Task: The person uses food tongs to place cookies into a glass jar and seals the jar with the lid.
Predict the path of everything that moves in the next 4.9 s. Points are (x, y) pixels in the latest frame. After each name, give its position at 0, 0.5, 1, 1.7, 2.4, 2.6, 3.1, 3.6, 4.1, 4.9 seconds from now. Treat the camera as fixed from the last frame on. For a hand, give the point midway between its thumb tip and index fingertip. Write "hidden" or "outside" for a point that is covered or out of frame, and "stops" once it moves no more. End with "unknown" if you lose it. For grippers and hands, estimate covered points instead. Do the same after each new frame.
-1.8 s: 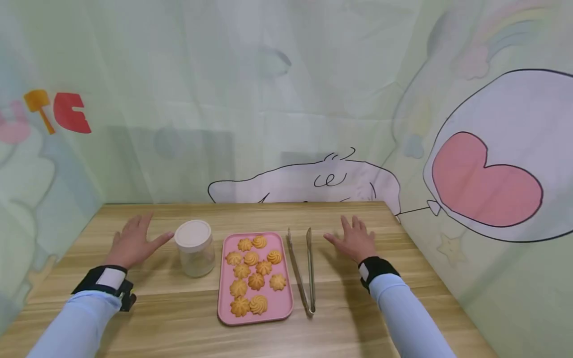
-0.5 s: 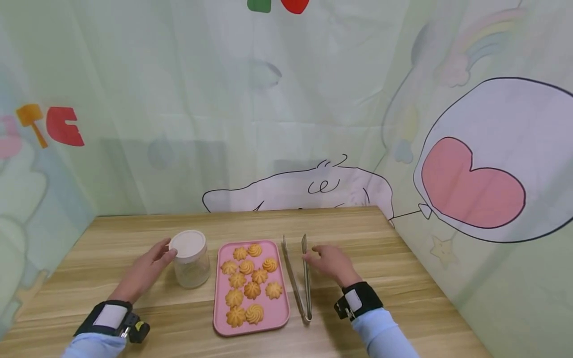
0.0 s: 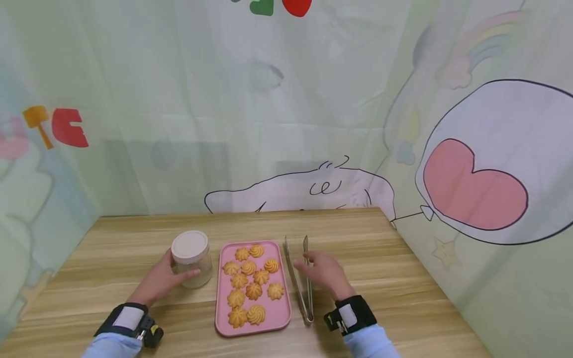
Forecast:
clear glass jar: (193, 265) (194, 265) (196, 265) (222, 258) (242, 270) (243, 273) (243, 278) stops
round white jar lid: (189, 245) (190, 245) (194, 246) (232, 248) (255, 265) (258, 268) (259, 272) stops
left hand: (197, 256) (200, 257) (203, 258) (231, 258) (247, 271) (250, 274) (254, 280) stops
right hand: (305, 257) (299, 258) (293, 260) (287, 258) (267, 249) (262, 253) (261, 260) (259, 257) (258, 258) (257, 262)

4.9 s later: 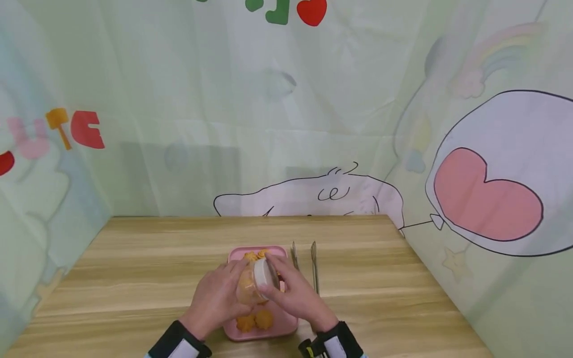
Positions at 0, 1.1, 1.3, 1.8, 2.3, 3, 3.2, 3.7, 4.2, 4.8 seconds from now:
round white jar lid: (264, 276) (267, 274) (268, 275) (268, 275) (270, 273) (271, 271) (270, 271) (272, 271) (282, 266) (341, 261)
right hand: (267, 266) (272, 263) (273, 259) (271, 265) (275, 259) (273, 263) (274, 259) (273, 263) (288, 260) (346, 260)

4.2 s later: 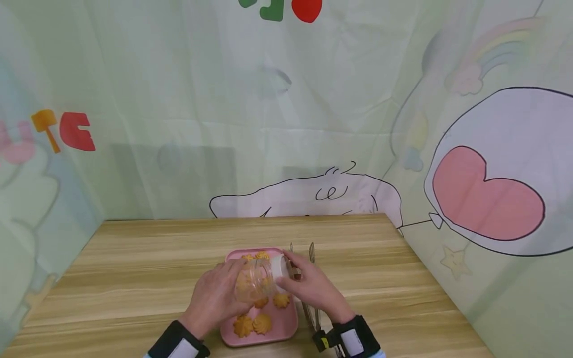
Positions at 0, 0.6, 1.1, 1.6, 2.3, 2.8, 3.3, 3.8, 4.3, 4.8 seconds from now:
clear glass jar: (252, 281) (247, 277) (241, 273) (226, 261) (209, 258) (207, 262) (206, 265) stops
round white jar lid: (280, 271) (340, 263) (354, 279) (357, 280) hidden hidden (366, 284) stops
left hand: (256, 284) (252, 279) (246, 273) (230, 262) (217, 259) (214, 262) (214, 261) (212, 261) (202, 270) (197, 276)
right hand: (286, 263) (345, 261) (361, 278) (362, 281) (347, 267) (343, 265) (338, 265) (327, 268) (321, 283) (316, 294)

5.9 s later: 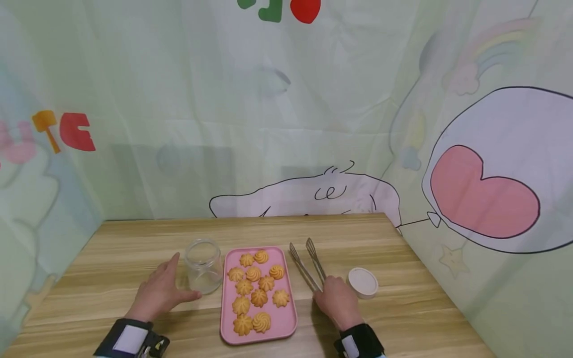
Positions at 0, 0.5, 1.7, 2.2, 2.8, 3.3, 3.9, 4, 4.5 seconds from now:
metal food tongs: (316, 278) (319, 267) (310, 263) (303, 269) (285, 275) (279, 277) (279, 279) (280, 280) (281, 266)
golden swirl cookie: (253, 273) (253, 273) (253, 273) (253, 273) (253, 273) (253, 273) (255, 270) (256, 269) (255, 254)
left hand: (196, 273) (196, 264) (213, 255) (215, 257) stops
right hand: (329, 292) (332, 280) (322, 275) (315, 282) (300, 287) (296, 290) (295, 293) (295, 291) (294, 280)

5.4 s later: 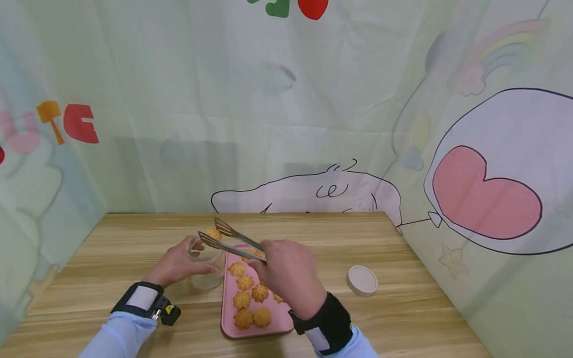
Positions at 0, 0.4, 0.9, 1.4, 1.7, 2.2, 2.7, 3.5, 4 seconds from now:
metal food tongs: (248, 248) (248, 248) (269, 244) (282, 251) (285, 256) (284, 261) (285, 263) (288, 268) (290, 266)
golden swirl cookie: (213, 235) (211, 274) stops
right hand: (262, 262) (263, 264) (283, 258) (296, 266) (300, 269) (299, 273) (298, 278) stops

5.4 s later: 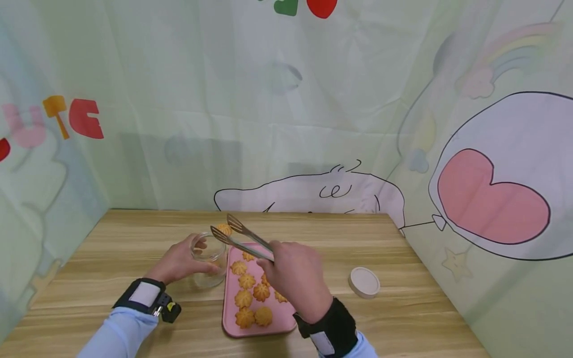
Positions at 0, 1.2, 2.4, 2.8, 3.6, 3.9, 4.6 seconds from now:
metal food tongs: (256, 246) (266, 246) (272, 259) (273, 262) (285, 271) (286, 271) (286, 266)
golden swirl cookie: (224, 230) (209, 277) stops
golden star-shaped cookie: (248, 257) (248, 257) (248, 257) (254, 253) (265, 260) (265, 260) (262, 254)
right hand: (272, 261) (279, 259) (287, 275) (289, 277) (299, 283) (299, 283) (299, 278)

